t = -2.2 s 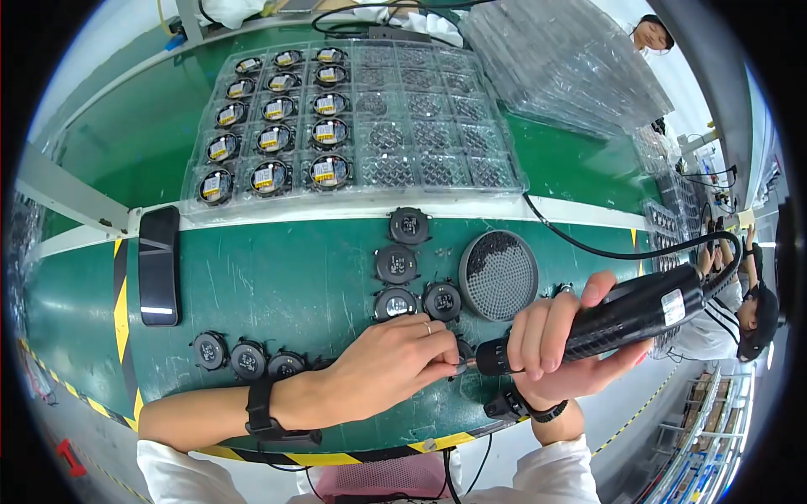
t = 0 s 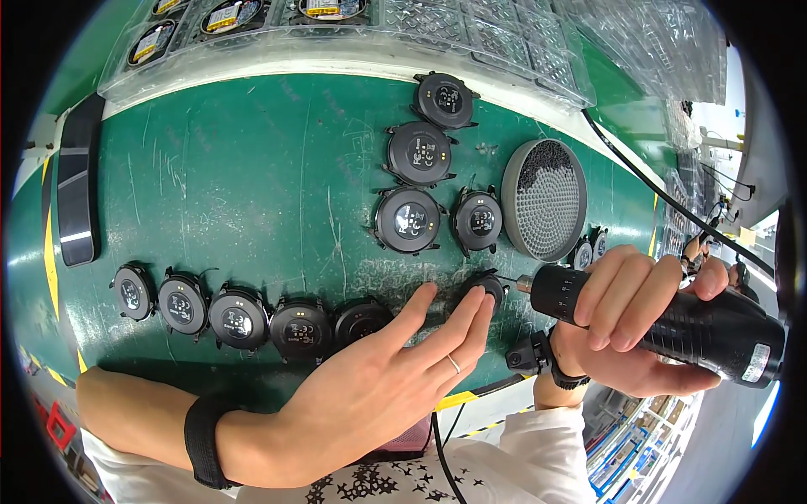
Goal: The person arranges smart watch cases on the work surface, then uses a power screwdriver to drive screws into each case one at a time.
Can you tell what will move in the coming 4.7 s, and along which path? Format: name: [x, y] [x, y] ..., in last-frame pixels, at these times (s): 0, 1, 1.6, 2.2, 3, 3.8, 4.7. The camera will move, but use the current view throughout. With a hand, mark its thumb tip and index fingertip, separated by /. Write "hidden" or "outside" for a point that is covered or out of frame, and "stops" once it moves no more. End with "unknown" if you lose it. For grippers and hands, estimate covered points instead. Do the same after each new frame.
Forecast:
black power screwdriver: [656, 320] [610, 317] [684, 262] [686, 232] [659, 341] [630, 323] [692, 248]
right hand: [713, 395]/[712, 274] [668, 436]/[678, 295] [744, 332]/[741, 221] [734, 285]/[716, 178] [688, 431]/[721, 310] [690, 428]/[703, 302] [741, 307]/[735, 195]

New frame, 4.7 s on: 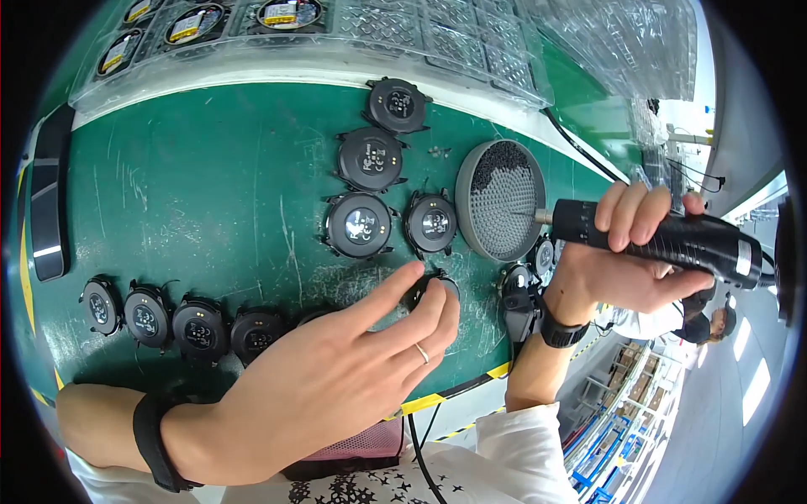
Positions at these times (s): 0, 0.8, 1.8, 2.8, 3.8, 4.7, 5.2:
black power screwdriver: [656, 237] [644, 214] [606, 317] [619, 332] [606, 346] [617, 315] [603, 320]
left hand: [392, 355]/[424, 310] [388, 350]/[424, 307] [392, 355]/[429, 307] [426, 356]/[437, 332] [412, 347]/[417, 328] [398, 344]/[417, 314] [388, 351]/[419, 318]
right hand: [713, 292]/[699, 182] [705, 274]/[680, 158] [670, 395]/[676, 279] [698, 358]/[686, 274] [679, 381]/[679, 297] [685, 385]/[687, 277] [681, 392]/[687, 284]

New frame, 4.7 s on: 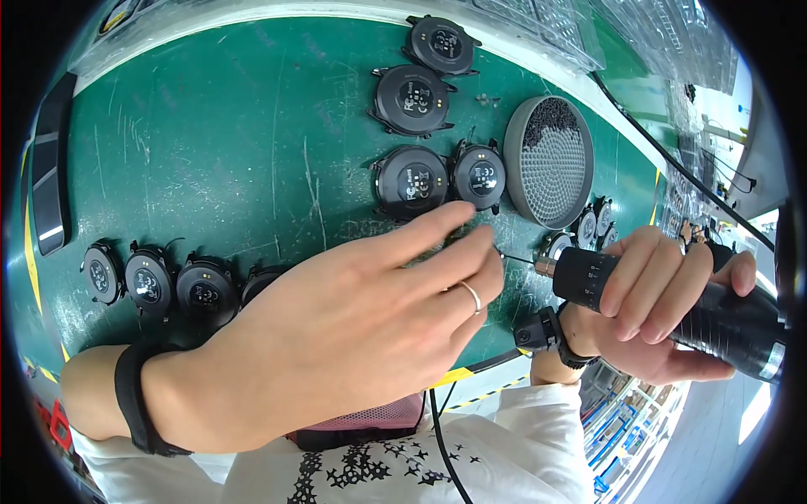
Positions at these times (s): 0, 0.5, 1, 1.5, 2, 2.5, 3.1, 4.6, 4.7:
black power screwdriver: [668, 306] [655, 310] [639, 312] [636, 310] [697, 258] [690, 227] [688, 228] [653, 322] [649, 321]
left hand: [428, 316]/[452, 282] [417, 323]/[454, 287] [422, 324]/[450, 289] [424, 329]/[451, 290] [418, 327]/[460, 279] [413, 324]/[457, 275] [413, 328]/[459, 282] [418, 321]/[465, 271] [420, 320]/[468, 269]
right hand: [719, 394]/[742, 278] [717, 401]/[745, 285] [701, 415]/[728, 325] [692, 415]/[724, 291] [745, 335]/[757, 216] [743, 305]/[740, 164] [746, 320]/[739, 182] [693, 423]/[712, 328] [690, 423]/[709, 327]

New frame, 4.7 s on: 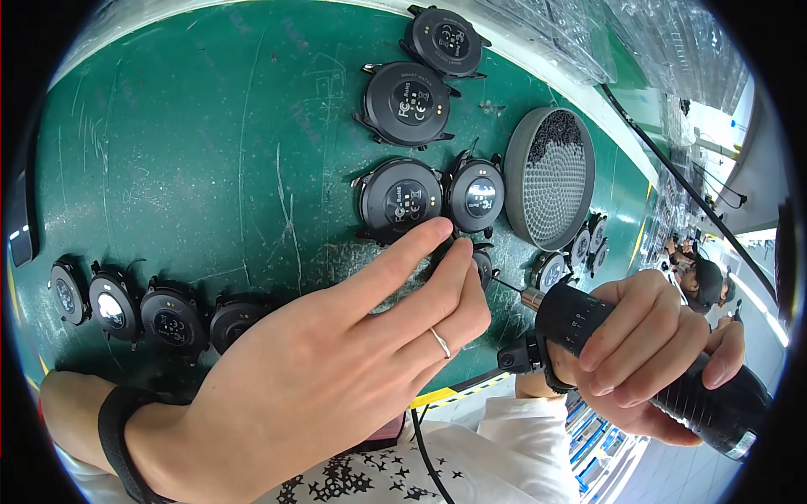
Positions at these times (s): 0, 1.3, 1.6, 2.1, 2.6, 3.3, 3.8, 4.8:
black power screwdriver: [649, 359] [680, 331] [682, 324] [717, 277] [708, 252] [680, 345] [667, 336] [695, 336]
black smart watch case: [470, 267] [466, 276] [445, 176] [437, 171] stops
black smart watch case: hidden hidden [342, 336] [424, 278] [451, 268] [461, 271] [465, 273] [463, 293]
left hand: [407, 345]/[459, 291] [381, 340]/[448, 288] [330, 284]/[420, 204] [343, 382]/[415, 313] [374, 394]/[446, 314] [391, 391]/[453, 318] [388, 375]/[441, 315] [459, 313]/[466, 288]
right hand: [680, 459]/[709, 371] [711, 396]/[728, 298] [716, 388]/[736, 247] [738, 369]/[769, 197] [747, 339]/[759, 164] [713, 448]/[744, 335] [714, 444]/[737, 329] [742, 388]/[756, 295]

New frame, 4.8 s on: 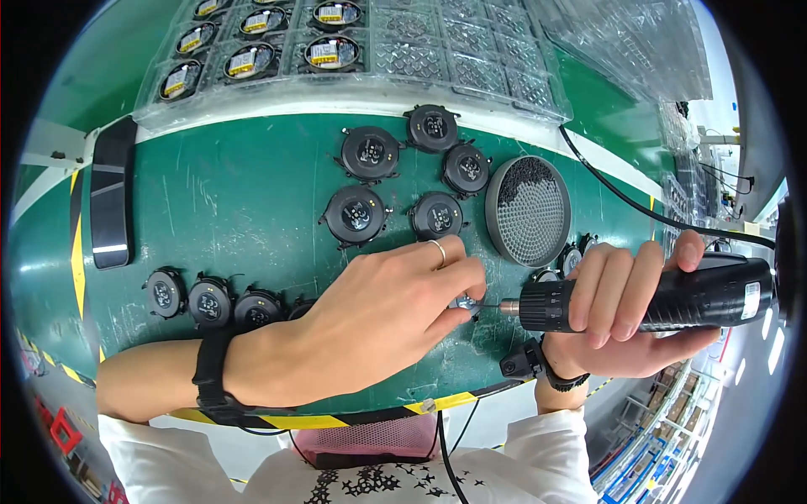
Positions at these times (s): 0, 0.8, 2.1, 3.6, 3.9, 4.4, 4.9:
black power screwdriver: [646, 299] [653, 320] [620, 309] [569, 305] [566, 288] [578, 295] [673, 237]
black smart watch case: [464, 302] [469, 294] hidden [475, 291] [480, 291] [478, 290] [456, 288]
left hand: [461, 317]/[464, 297] [457, 324]/[447, 309] unknown
right hand: [724, 337]/[692, 244] [700, 366]/[656, 283] [623, 306]/[677, 280] [610, 346]/[668, 237] [621, 312]/[614, 264] [597, 297]/[634, 260] [626, 192]/[686, 148]

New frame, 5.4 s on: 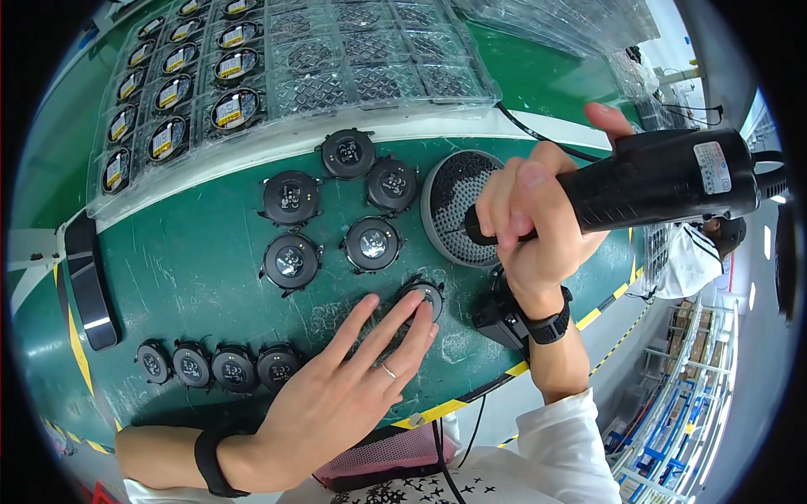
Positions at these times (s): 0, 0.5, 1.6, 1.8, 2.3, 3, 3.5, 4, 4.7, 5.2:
black power screwdriver: [612, 193] [625, 222] [532, 299] [516, 294] [627, 233] [595, 214] [615, 229] [612, 221] [625, 244] [614, 241]
black smart watch case: [420, 301] [429, 301] [435, 292] [435, 292] [419, 298] [411, 309] [413, 311] [411, 312] [421, 328] [421, 326]
round grey screw tray: [468, 208] [468, 208] [468, 208] [468, 208] [468, 208] [442, 238] [445, 248] stops
left hand: [391, 397]/[419, 331] [395, 398]/[426, 329] [399, 381]/[423, 332] [399, 384]/[423, 330] [394, 393]/[417, 325] [389, 402]/[414, 337] [398, 411]/[447, 343] [397, 391]/[423, 320] [395, 402]/[414, 353] [379, 405]/[405, 356]
right hand: [533, 161]/[591, 85] [576, 191]/[636, 113] [524, 280]/[610, 187] [519, 287]/[587, 203] [587, 209]/[643, 132] [521, 196]/[575, 109] [539, 194]/[588, 113] [547, 189]/[591, 117] [576, 212]/[622, 133] [568, 217]/[611, 149]

